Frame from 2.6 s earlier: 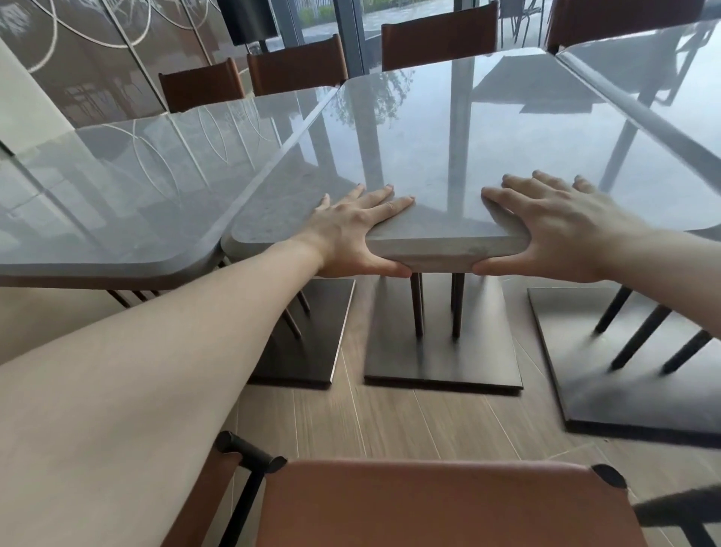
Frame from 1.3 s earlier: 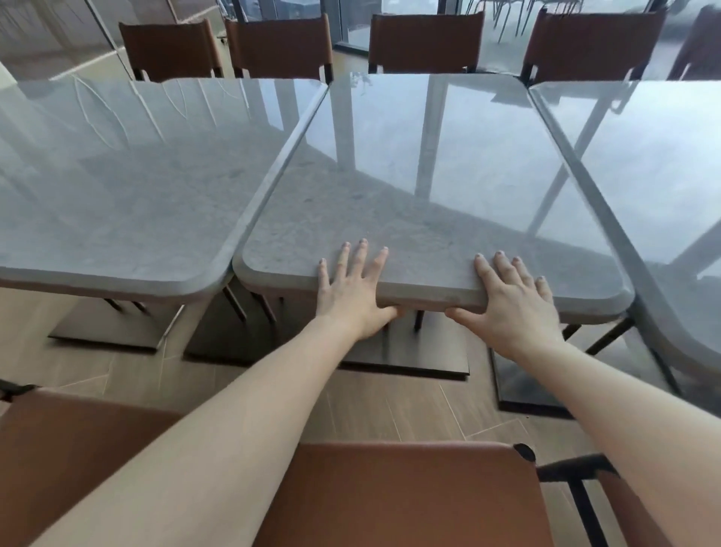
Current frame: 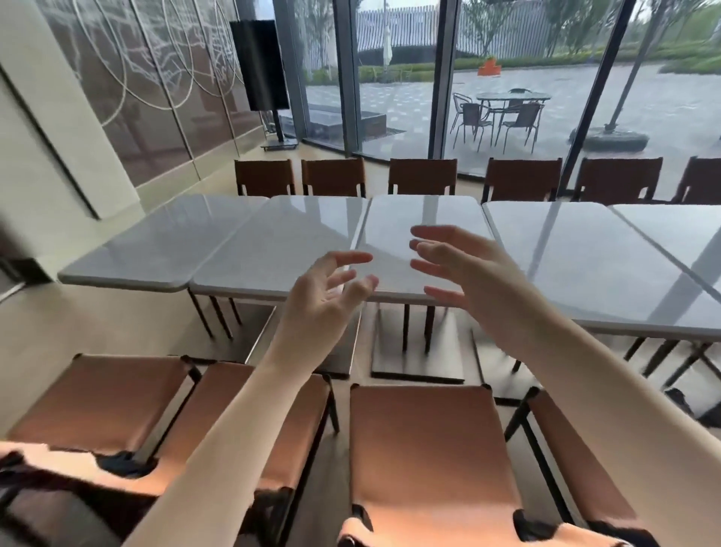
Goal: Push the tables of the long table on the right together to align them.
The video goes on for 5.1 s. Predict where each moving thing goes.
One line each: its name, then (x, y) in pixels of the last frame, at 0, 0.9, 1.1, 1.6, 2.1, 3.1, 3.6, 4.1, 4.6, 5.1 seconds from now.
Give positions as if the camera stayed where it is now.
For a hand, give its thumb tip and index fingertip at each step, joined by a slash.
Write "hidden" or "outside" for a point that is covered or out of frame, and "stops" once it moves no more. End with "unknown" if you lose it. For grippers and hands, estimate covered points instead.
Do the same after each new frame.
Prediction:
left hand: (381, 274)/(377, 254) outside outside outside outside outside outside outside outside outside
right hand: (417, 245)/(409, 227) outside outside outside outside outside outside outside outside outside

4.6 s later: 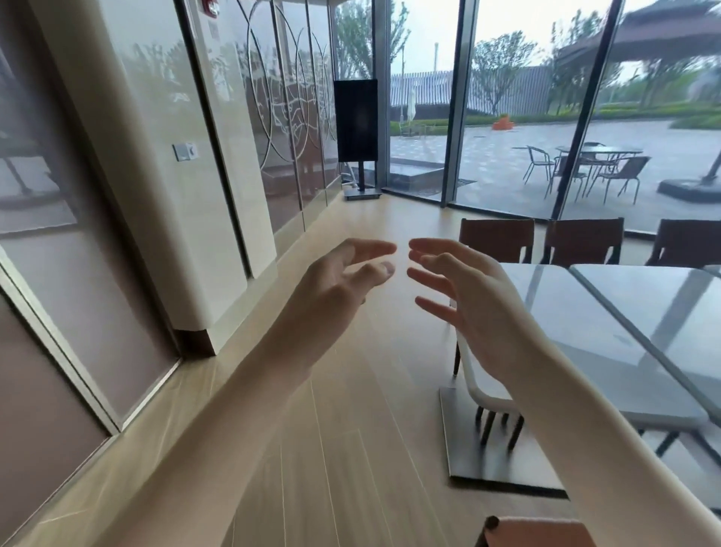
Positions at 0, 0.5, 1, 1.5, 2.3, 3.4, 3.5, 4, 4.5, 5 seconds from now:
left hand: (391, 262)/(403, 243) (293, 205)/(313, 199) (291, 202)/(308, 200) (343, 187)/(353, 186) (365, 171)/(372, 170) (336, 159)/(343, 158) (340, 157)/(346, 156) (367, 146)/(371, 145) (369, 148)/(373, 148) (363, 145)/(367, 145)
right hand: (424, 263)/(408, 243) (347, 217)/(337, 200) (336, 214)/(328, 200) (381, 197)/(377, 187) (387, 179)/(385, 173) (358, 164)/(357, 160) (361, 162)/(360, 158) (383, 154)/(382, 151) (382, 154)/(381, 151) (375, 147)/(374, 145)

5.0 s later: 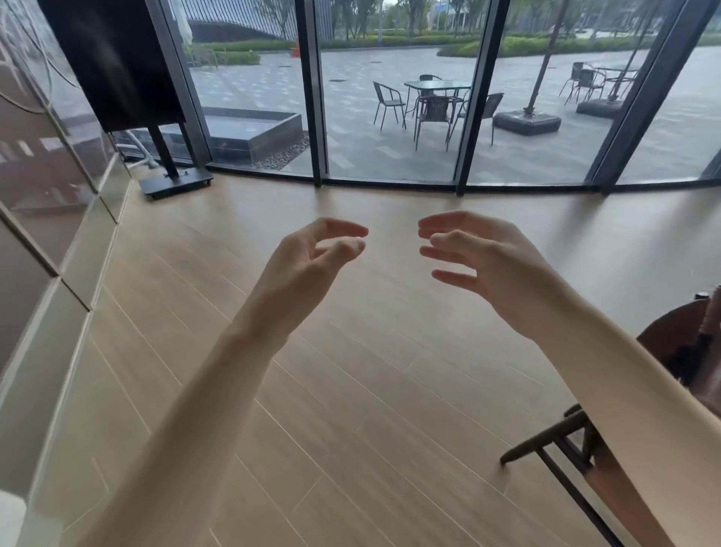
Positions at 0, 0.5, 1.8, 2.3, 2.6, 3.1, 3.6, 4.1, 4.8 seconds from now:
left hand: (361, 240)/(374, 230) (359, 193)/(371, 191) (500, 107)/(507, 110) (544, 96)/(552, 93) (585, 103)/(594, 99) (701, 94)/(714, 92) outside outside outside
right hand: (432, 241)/(418, 227) (418, 202)/(407, 192) (526, 114)/(521, 109) (563, 103)/(565, 98) (605, 110)/(609, 104) (720, 107)/(718, 100) outside outside outside

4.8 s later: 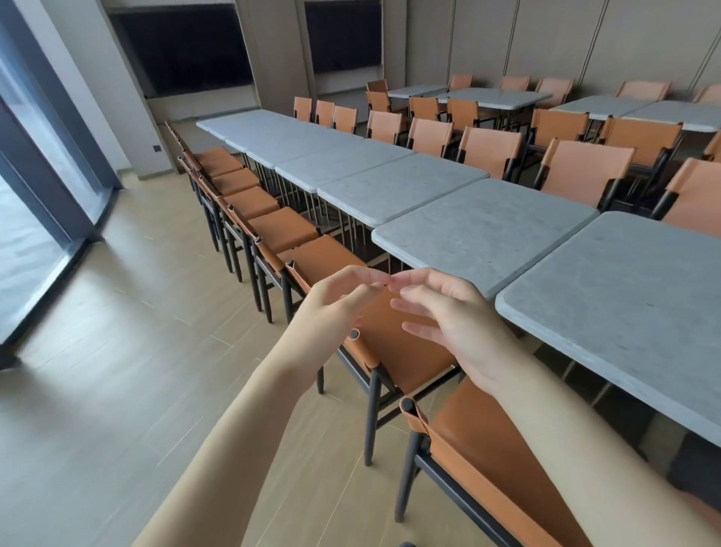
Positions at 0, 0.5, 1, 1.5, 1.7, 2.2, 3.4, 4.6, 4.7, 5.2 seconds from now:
grey marble-top table: (487, 229) (487, 229) (487, 229) (487, 229) (487, 229) (487, 229) (463, 239) stops
left hand: (379, 279)/(396, 279) (464, 169)/(474, 158) (485, 175)/(497, 174) (439, 187)/(446, 187) (431, 205)/(438, 204) (431, 253)/(441, 239) (425, 268)/(447, 258) (417, 269)/(438, 248) stops
right hand: (404, 287)/(388, 281) (499, 185)/(489, 179) (512, 193)/(504, 187) (447, 202)/(442, 197) (432, 217)/(428, 211) (433, 268)/(454, 260) (452, 267)/(477, 270) (450, 266)/(472, 262) stops

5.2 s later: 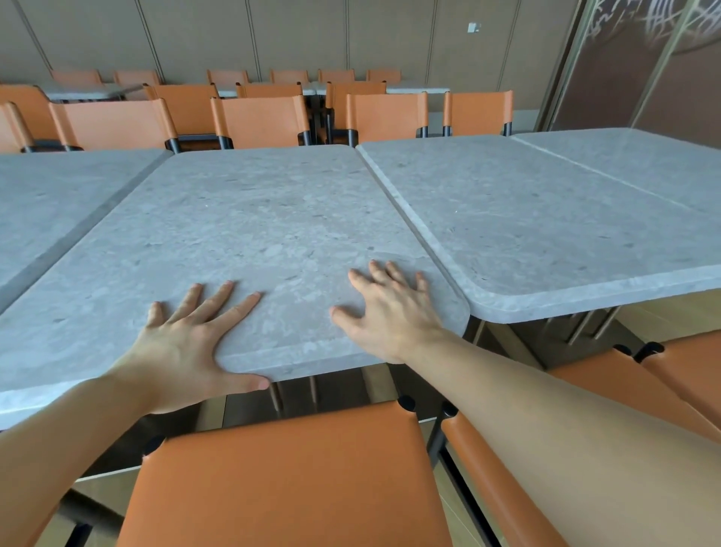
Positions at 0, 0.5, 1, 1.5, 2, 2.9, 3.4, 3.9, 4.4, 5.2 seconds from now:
grey marble-top table: (242, 242) (249, 232) (241, 237) (251, 222) (255, 228) (273, 236) (285, 237) (285, 238) (287, 242) (297, 242)
left hand: (265, 385)/(259, 286) (266, 358)/(262, 273) (253, 284)/(252, 295) (346, 250)/(334, 231) stops
right hand: (334, 305)/(352, 267) (330, 288)/(349, 255) (332, 292)/(352, 258) (341, 296)/(359, 278) (337, 296)/(359, 268) (407, 254)/(419, 254) (492, 301)/(522, 321) (491, 296)/(531, 312) (484, 289)/(531, 306) (353, 260)/(392, 257)

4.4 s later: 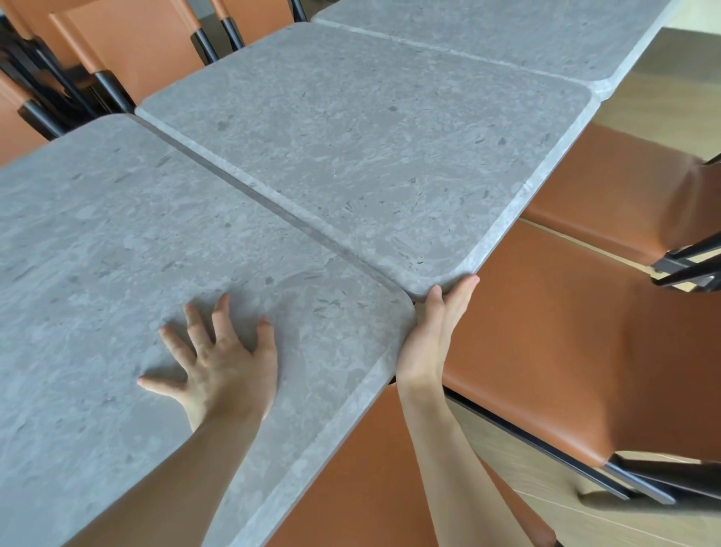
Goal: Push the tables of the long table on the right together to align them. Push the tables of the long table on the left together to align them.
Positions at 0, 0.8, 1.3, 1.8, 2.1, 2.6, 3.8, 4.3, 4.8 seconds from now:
grey marble-top table: (152, 316) (140, 302) (96, 331) (58, 367) (49, 373) outside stops
left hand: (256, 319)/(217, 294) (258, 320)/(213, 296) (257, 320)/(216, 297) (247, 344)/(224, 313) (231, 424)/(223, 384) unknown
right hand: (437, 289)/(476, 273) (278, 328)/(314, 290) (282, 325)/(314, 284) (277, 334)/(314, 282) (250, 355)/(311, 284) outside/(189, 491) unknown

